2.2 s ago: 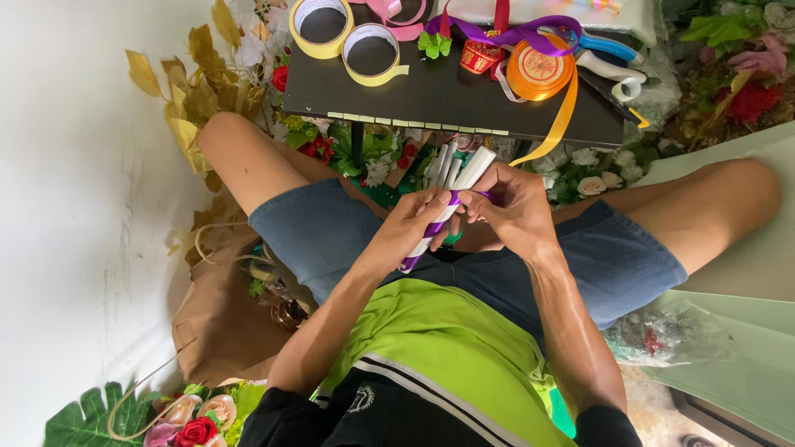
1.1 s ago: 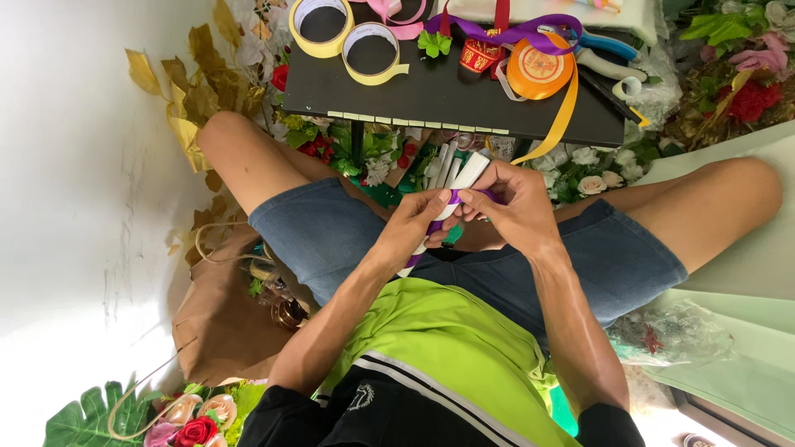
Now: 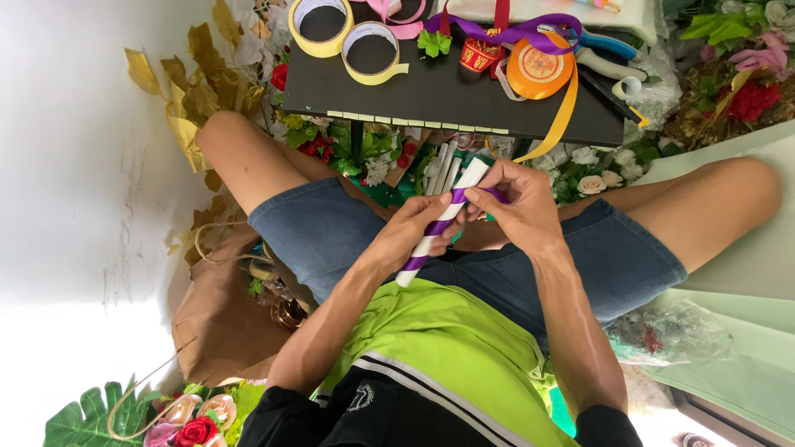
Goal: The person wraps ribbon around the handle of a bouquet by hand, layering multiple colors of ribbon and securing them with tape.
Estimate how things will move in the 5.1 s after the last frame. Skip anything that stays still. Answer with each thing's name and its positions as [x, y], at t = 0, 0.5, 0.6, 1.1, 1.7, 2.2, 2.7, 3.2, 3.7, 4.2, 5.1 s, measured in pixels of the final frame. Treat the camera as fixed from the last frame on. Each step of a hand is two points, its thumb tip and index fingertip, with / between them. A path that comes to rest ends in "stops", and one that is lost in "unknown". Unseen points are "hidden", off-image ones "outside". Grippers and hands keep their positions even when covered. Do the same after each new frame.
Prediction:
white paper tube: [442, 221] [439, 221] [438, 223] [437, 224] [436, 225] [433, 228] [432, 230] [429, 234] [432, 232] [421, 242] [396, 234]
purple ribbon strip: [455, 200] [452, 200] [453, 200] [454, 199] [453, 199] [452, 201] [451, 203] [439, 220] [443, 217] [430, 231] [401, 217]
left hand: [454, 192]/[464, 219] [451, 190]/[459, 211] [451, 190]/[460, 214] [450, 189]/[459, 211] [450, 190]/[454, 210] [453, 189]/[455, 212] [451, 189]/[458, 210] [449, 189]/[463, 210] [450, 192]/[458, 213] [446, 197]/[458, 227] [408, 182]/[424, 199]
right hand: [464, 190]/[472, 194] [459, 189]/[469, 194] [460, 190]/[468, 194] [461, 189]/[468, 191] [464, 188]/[471, 192] [465, 192]/[471, 196] [462, 192]/[469, 193] [462, 190]/[471, 190] [462, 191]/[467, 195] [452, 204]/[446, 187] [507, 136]/[501, 148]

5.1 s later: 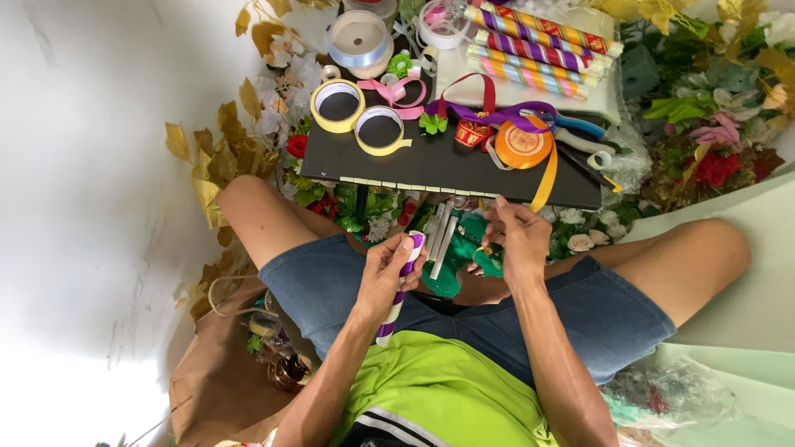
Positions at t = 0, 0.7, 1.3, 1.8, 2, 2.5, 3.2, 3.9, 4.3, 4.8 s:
white paper tube: [400, 287] [403, 278] [423, 271] [425, 274] [426, 274] [428, 275] [425, 282] [426, 291] [410, 231] [403, 235]
purple ribbon strip: [405, 271] [406, 267] [428, 255] [430, 258] [431, 259] [429, 269] [426, 273] [426, 291] [410, 231] [403, 235]
small piece of masking tape: [492, 196] [490, 197] [446, 224] [444, 223] [445, 222] [445, 225] [438, 225] hidden hidden hidden
left hand: [411, 239]/[425, 255] [411, 225]/[428, 241] [433, 223]/[449, 235] [433, 226]/[448, 235] [433, 226]/[448, 235] [437, 228]/[448, 234] [433, 227]/[452, 216] [439, 230]/[445, 195] [371, 179]/[395, 167] [366, 181]/[392, 171]
right hand: [497, 200]/[492, 210] [495, 195]/[492, 196] [449, 225]/[449, 232] [446, 223]/[449, 227] [443, 223]/[449, 225] [443, 226]/[448, 229] [443, 223]/[448, 231] [451, 228]/[436, 228] [457, 246]/[421, 267] [430, 272]/[415, 276]

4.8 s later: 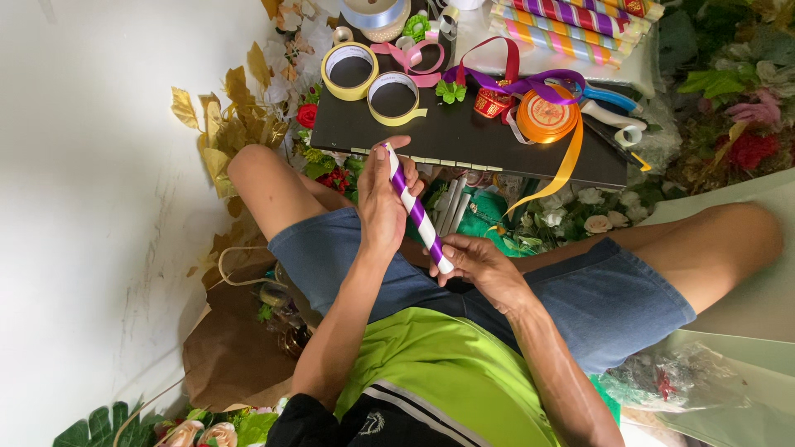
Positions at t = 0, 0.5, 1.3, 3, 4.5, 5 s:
white paper tube: [416, 209] [427, 225] [399, 254] [379, 252] [406, 233] [417, 238]
purple ribbon strip: [416, 209] [425, 225] [397, 263] [378, 266] [406, 233] [417, 238]
red ribbon strip: [511, 52] [511, 52] [511, 52] [523, 31] [432, 202] [454, 226]
left hand: [379, 151]/[407, 141] [327, 181]/[404, 186] [411, 221]/[424, 203] [386, 214]/[400, 201] [435, 203]/[437, 206] [453, 219]/[456, 215]
right hand: [443, 248]/[427, 252] [490, 232]/[481, 241] [481, 180]/[476, 178] outside [455, 225]/[457, 235] [462, 206]/[455, 199]

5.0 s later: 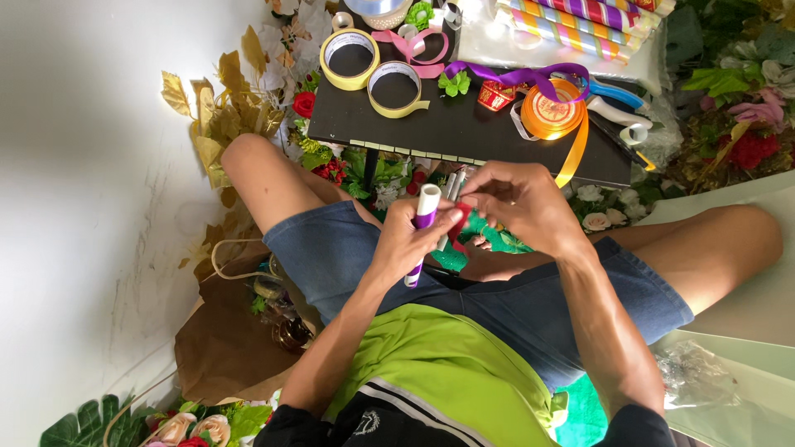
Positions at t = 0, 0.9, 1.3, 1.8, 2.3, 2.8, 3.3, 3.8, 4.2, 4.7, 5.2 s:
white paper tube: [420, 235] [455, 270] [454, 270] [453, 271] [445, 271] [439, 275] stops
purple ribbon strip: [420, 235] [454, 283] [454, 275] [453, 271] [445, 271] [439, 275] stops
red ribbon strip: [458, 223] [452, 245] [448, 238] [446, 237] [438, 237] [431, 238] stops
small piece of masking tape: [498, 165] [498, 165] [498, 165] [498, 165] [498, 165] [499, 166] [488, 172] [434, 227] stops
left hand: [457, 216]/[460, 212] [462, 226]/[480, 197] [454, 215]/[474, 193] [462, 226]/[470, 193] [452, 229]/[459, 199] [444, 232]/[452, 203] [439, 233]/[447, 202] [433, 235]/[439, 205] [436, 234]/[442, 204] [431, 233]/[438, 206] [439, 235]/[448, 206]
right hand: [468, 204]/[460, 195] [469, 229]/[470, 222] [468, 220]/[469, 218] [463, 220]/[465, 218] [512, 183]/[500, 186] [504, 164]/[499, 171] [494, 172]/[487, 179] [439, 226]/[441, 227] [438, 226]/[441, 224] stops

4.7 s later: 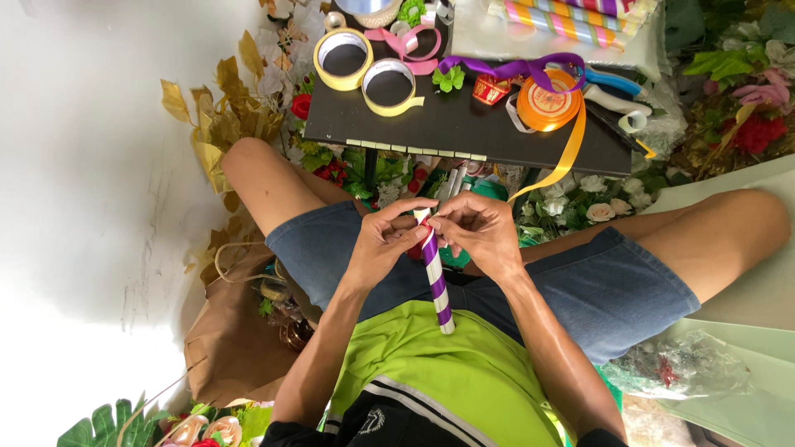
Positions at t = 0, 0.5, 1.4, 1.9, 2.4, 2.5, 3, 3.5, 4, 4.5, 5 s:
white paper tube: [435, 271] [436, 272] [437, 270] [437, 270] [440, 274] [440, 274] [440, 275] [435, 264] [464, 231] [480, 230] [481, 233]
purple ribbon strip: [435, 271] [436, 272] [437, 270] [437, 270] [440, 274] [440, 274] [440, 275] [435, 264] [461, 224] [478, 223] [479, 224]
red ribbon strip: [421, 237] [423, 239] [424, 239] [423, 239] [431, 243] [431, 242] [428, 249] [421, 237] [441, 206] [459, 202] [459, 205]
left hand: [427, 229]/[434, 202] [434, 231]/[443, 201] [436, 231]/[441, 198] [436, 231]/[442, 198] [433, 237]/[434, 195] [434, 237]/[437, 192] [437, 238]/[438, 193] [425, 225]/[424, 185] [436, 210]/[439, 194] [460, 215]/[460, 220] [462, 213]/[459, 222]
right hand: [432, 225]/[438, 216] [431, 224]/[439, 215] [433, 223]/[439, 212] [433, 222]/[439, 211] [437, 226]/[431, 212] [439, 222]/[434, 215] [433, 234]/[427, 220] [437, 247]/[433, 225] [464, 247]/[458, 255] [481, 243]/[471, 249] [484, 240]/[474, 253]

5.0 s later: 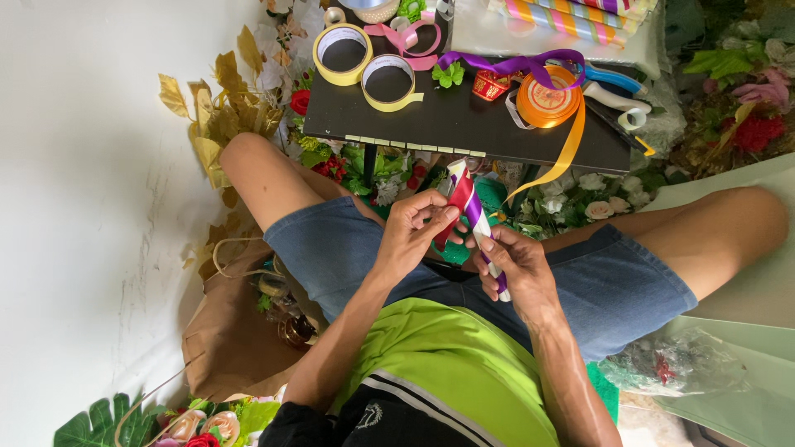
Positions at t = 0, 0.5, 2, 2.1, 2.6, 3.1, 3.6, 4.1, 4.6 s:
right hand: [482, 237]/[473, 250] [474, 238]/[464, 248] [457, 243]/[474, 190] [457, 240]/[464, 186] [471, 240]/[479, 186] [461, 247]/[480, 186] [472, 240]/[481, 187] [466, 242]/[478, 188] [466, 244]/[470, 199]

